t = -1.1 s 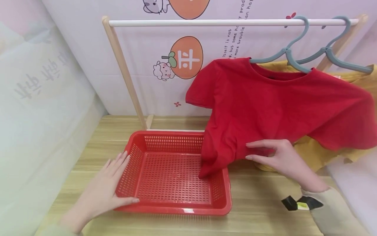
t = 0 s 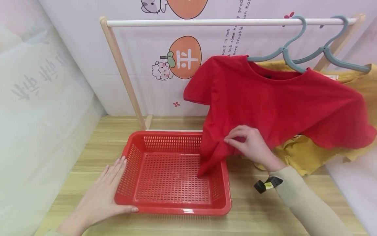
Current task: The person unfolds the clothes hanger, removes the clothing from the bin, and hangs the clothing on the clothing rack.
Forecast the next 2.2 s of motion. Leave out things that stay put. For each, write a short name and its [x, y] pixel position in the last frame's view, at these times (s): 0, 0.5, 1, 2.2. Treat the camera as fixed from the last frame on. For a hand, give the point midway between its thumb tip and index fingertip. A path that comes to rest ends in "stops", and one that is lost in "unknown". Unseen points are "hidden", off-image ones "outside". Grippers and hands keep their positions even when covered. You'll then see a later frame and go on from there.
red T-shirt: [273, 106] [274, 104] [275, 103] [281, 109]
right hand: [229, 140] [237, 109] [237, 124] [281, 141]

